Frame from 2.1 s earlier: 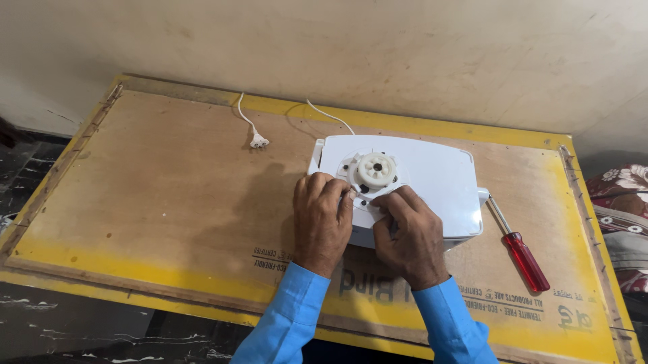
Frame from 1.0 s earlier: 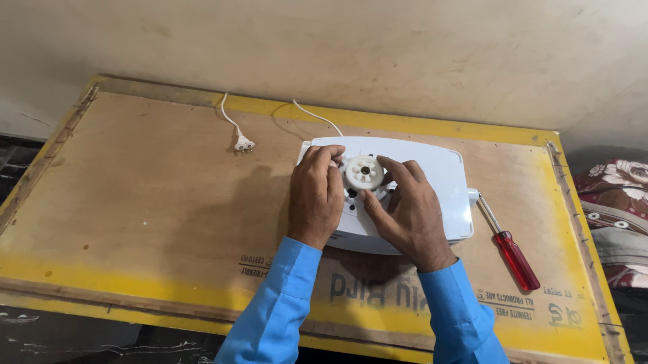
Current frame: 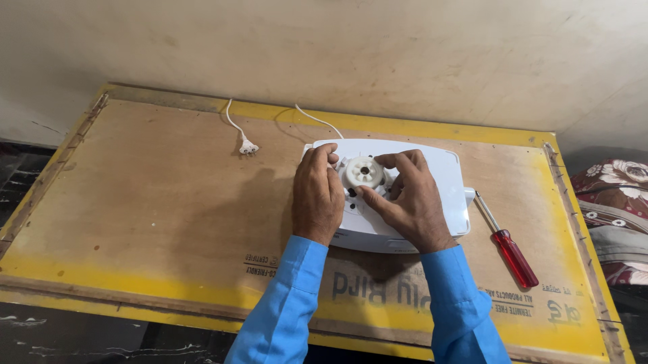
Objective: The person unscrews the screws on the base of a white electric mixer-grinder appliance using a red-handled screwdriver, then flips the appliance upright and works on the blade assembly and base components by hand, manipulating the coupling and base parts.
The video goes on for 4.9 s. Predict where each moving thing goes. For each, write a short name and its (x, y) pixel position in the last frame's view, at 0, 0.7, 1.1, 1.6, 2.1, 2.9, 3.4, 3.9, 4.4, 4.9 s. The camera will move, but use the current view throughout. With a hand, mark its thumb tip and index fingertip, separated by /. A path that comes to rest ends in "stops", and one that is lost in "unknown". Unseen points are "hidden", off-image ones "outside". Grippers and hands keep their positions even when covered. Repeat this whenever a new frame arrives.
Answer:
left hand: (329, 168)/(333, 150) (329, 167)/(334, 149) (329, 167)/(334, 149) (328, 168)/(333, 150) (328, 168)/(333, 150) (352, 162)/(342, 170) (349, 164)/(342, 172) (348, 166)/(339, 171) (344, 167)/(338, 173) (344, 169)/(332, 183)
right hand: (360, 191)/(379, 162) (392, 188)/(386, 174) (391, 188)/(382, 160) (393, 185)/(386, 170) (391, 188)/(379, 169) (383, 173)/(382, 166) (379, 181)/(380, 167) (396, 185)/(388, 182) (396, 200)/(385, 195) (393, 200)/(385, 196)

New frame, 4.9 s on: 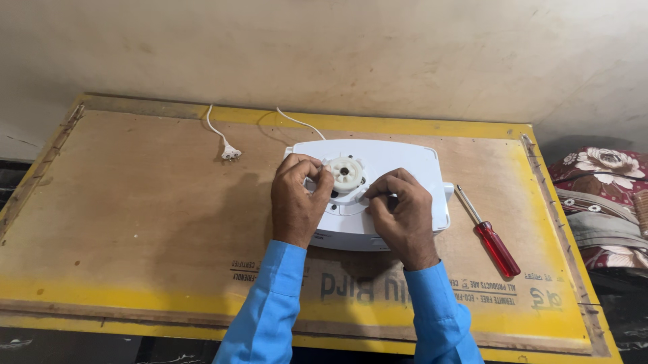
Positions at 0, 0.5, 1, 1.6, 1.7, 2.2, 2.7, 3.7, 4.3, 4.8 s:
left hand: (328, 169)/(317, 184) (325, 170)/(317, 183) (327, 170)/(320, 180) (332, 173)/(321, 169) (344, 183)/(324, 164) (347, 192)/(324, 143) (338, 192)/(323, 140) (336, 193)/(325, 144) (333, 193)/(324, 145) (341, 195)/(324, 145)
right hand: (378, 198)/(370, 195) (363, 187)/(366, 185) (362, 185)/(367, 186) (375, 192)/(361, 163) (375, 193)/(359, 159) (352, 195)/(356, 156) (341, 191)/(363, 166) (345, 192)/(364, 188) (375, 184)/(358, 164) (373, 191)/(362, 165)

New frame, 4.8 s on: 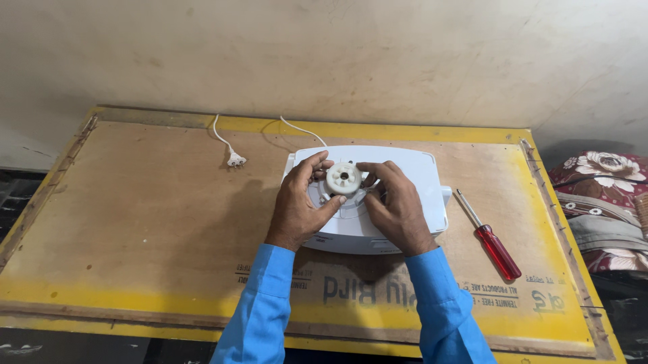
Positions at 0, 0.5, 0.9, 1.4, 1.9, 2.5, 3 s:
small white plastic piece: hidden (369, 186) (384, 201) (386, 281) (384, 283) (386, 279) (395, 271)
left hand: (343, 200)/(325, 152) (324, 188)/(320, 150) (313, 183)/(311, 147) (304, 181)/(300, 154) (293, 178)/(295, 156) stops
right hand: (374, 196)/(363, 171) (375, 190)/(366, 178) (393, 205)/(385, 192) (390, 289)/(399, 257) (375, 282)/(395, 241) (383, 281)/(402, 239) (387, 281)/(403, 258)

